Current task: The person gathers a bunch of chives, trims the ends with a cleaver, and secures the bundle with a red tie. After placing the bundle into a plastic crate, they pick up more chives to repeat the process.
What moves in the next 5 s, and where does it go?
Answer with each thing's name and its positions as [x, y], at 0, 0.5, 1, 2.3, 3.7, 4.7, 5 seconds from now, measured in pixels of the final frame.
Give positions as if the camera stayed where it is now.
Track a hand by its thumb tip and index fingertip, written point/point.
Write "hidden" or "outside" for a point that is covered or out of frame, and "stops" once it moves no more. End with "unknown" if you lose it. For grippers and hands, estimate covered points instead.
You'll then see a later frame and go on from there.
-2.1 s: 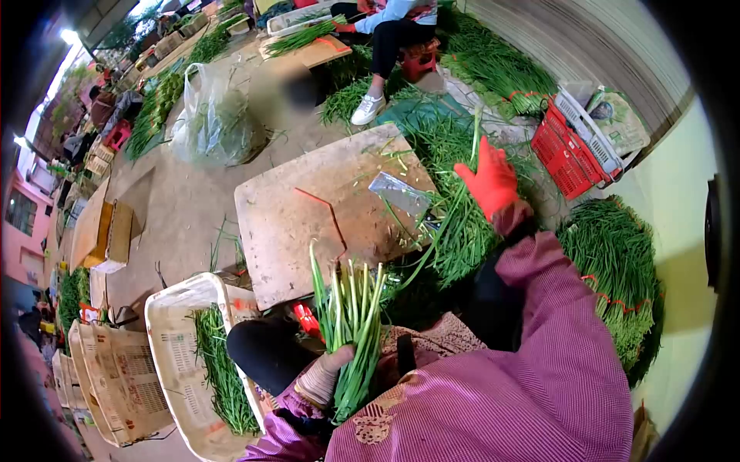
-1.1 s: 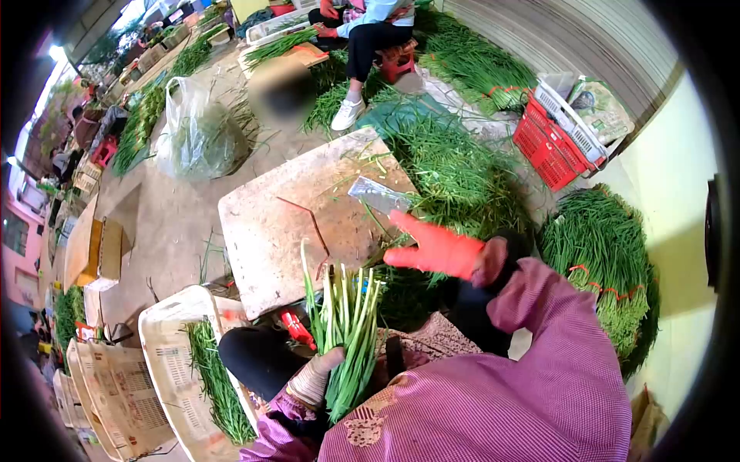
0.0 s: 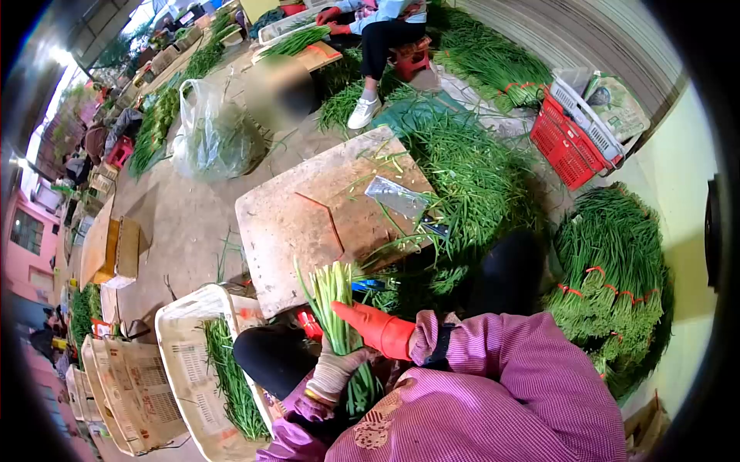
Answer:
bunch of green chives: [342, 329] [293, 337] [213, 320] [307, 234] [298, 236] [303, 241] [305, 239]
red tie strip: [328, 213] [328, 213] [324, 213] [339, 237] stops
left hand: [369, 348]/[339, 319] [286, 363]/[316, 333] [201, 335]/[222, 308] [331, 250]/[319, 210] [315, 239]/[313, 221] [320, 249]/[319, 227] [321, 249]/[320, 228]
right hand: [341, 313]/[331, 310] [341, 257]/[333, 258] [329, 256]/[346, 255] [357, 240]/[366, 253] [339, 209]/[330, 212] [335, 217]/[329, 207] [350, 201]/[352, 199]

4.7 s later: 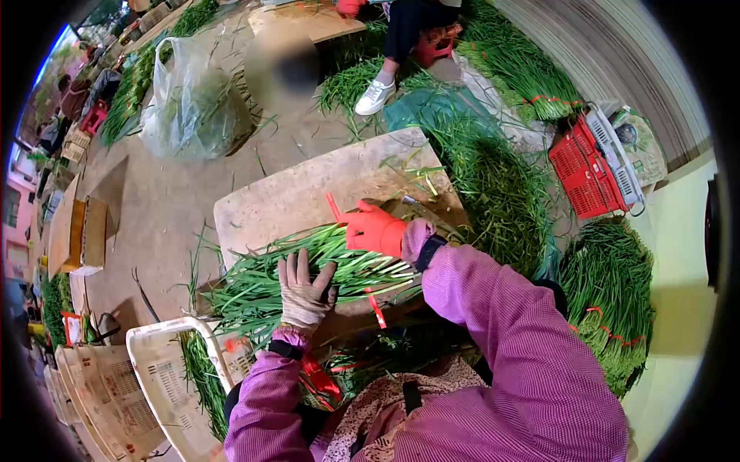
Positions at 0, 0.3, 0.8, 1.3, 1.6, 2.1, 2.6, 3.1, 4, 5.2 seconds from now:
left hand: [329, 286]/[331, 260] [330, 285]/[331, 261] [329, 286]/[332, 261] [329, 285]/[332, 262] [330, 287]/[333, 262] [335, 294]/[333, 266] [332, 255]/[321, 229] [333, 251]/[320, 227] [346, 282]/[326, 235] [347, 290]/[333, 244]
right hand: [350, 246]/[342, 230] [371, 225]/[373, 222] [370, 245]/[379, 247] [448, 193]/[451, 193] [445, 167]/[438, 160] [327, 219]/[327, 217] [346, 212]/[344, 222] [408, 253]/[423, 241] [456, 216]/[465, 207] [394, 226]/[392, 235]

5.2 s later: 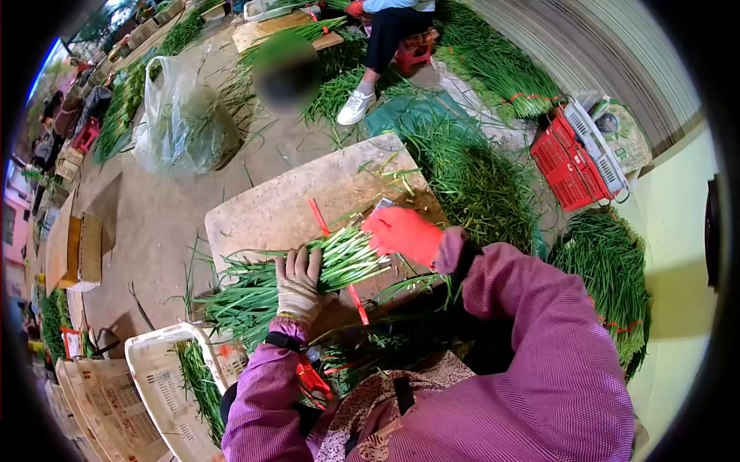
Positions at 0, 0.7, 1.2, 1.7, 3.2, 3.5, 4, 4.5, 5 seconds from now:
right hand: [369, 225]/[369, 234] [355, 201]/[347, 205] [376, 218]/[370, 224] [383, 211]/[383, 211] [330, 242]/[339, 235] [342, 214]/[345, 213] [362, 172]/[365, 174] [316, 233]/[319, 232] [314, 245]/[318, 236]

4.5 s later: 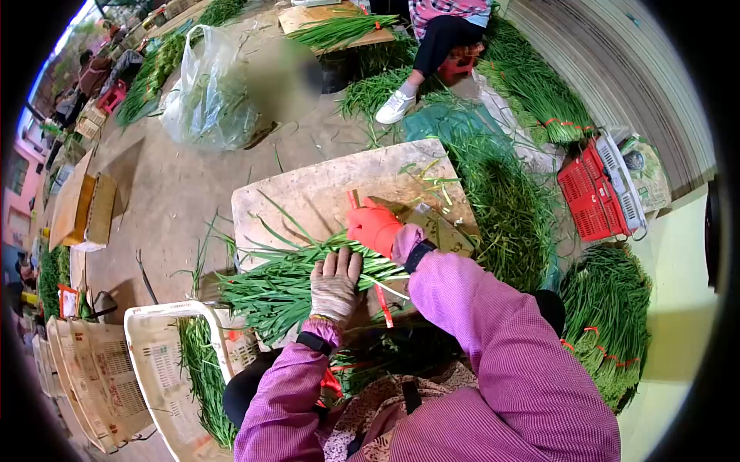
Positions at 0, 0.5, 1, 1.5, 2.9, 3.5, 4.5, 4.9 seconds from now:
bunch of green chives: [314, 277] [314, 277] [313, 276] [317, 271] [318, 266] [300, 273] [239, 320] [239, 320]
left hand: [359, 290]/[356, 251] [360, 287]/[356, 249] [363, 288]/[356, 251] [363, 286]/[356, 249] [366, 282]/[346, 228] [365, 277]/[346, 225] [251, 430]/[238, 425] [231, 408]/[215, 408]
right hand: [351, 228]/[353, 227] [346, 240]/[351, 231] [346, 237]/[350, 229] [393, 232]/[392, 234] [477, 176]/[484, 156] [373, 251]/[370, 240] [390, 251]/[368, 233] [347, 278]/[320, 266]

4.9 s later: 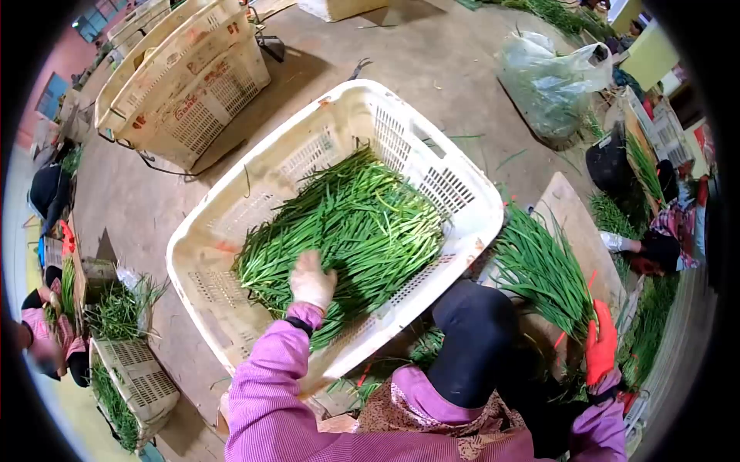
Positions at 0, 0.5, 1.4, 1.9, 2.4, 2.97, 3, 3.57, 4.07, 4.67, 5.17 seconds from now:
bunch of green chives: hidden [383, 248] [398, 241] [356, 239] [264, 174] [656, 359] [659, 364] [656, 379] [637, 363] [589, 421] [586, 406]
left hand: [329, 272]/[312, 252] [413, 267]/[395, 221] [429, 266]/[425, 257] [327, 210]/[346, 212] [144, 144]/[180, 104] [624, 342]/[630, 313] [623, 335]/[630, 319] [623, 392]/[649, 358] [605, 396]/[627, 380] [580, 414]/[575, 423] [558, 436]/[568, 418]
right hand: [595, 322]/[598, 301] [584, 312]/[582, 292] [575, 328]/[571, 307] [595, 313]/[601, 292] [595, 336]/[569, 317] [669, 370]/[666, 337] [670, 377]/[670, 346] [647, 376]/[650, 365] [628, 374]/[630, 365] [560, 452]/[572, 443] [622, 435]/[648, 419]

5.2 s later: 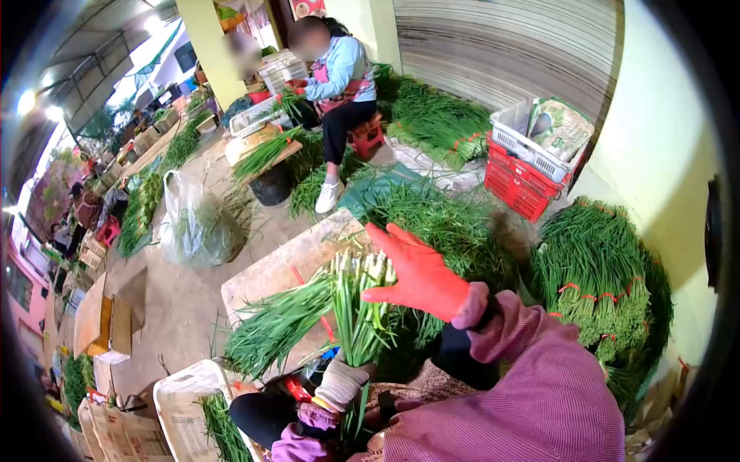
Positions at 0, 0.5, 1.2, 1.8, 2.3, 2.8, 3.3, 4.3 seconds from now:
bunch of green chives: [358, 323] [349, 330] [362, 344] [332, 354] [315, 347] [327, 340] [314, 318] [313, 325]
left hand: [376, 363]/[367, 344] [344, 362]/[328, 338] [318, 371]/[315, 337] [286, 356]/[294, 335] [266, 350]/[272, 334] [283, 347]/[281, 322] [295, 347]/[284, 323] [302, 367]/[299, 342]
right hand: [370, 290]/[376, 227] [393, 270]/[395, 249] [373, 306]/[367, 285] [409, 280]/[402, 302] [451, 256]/[447, 266] [394, 275]/[396, 282] [383, 287]/[364, 258] [412, 249]/[411, 264]

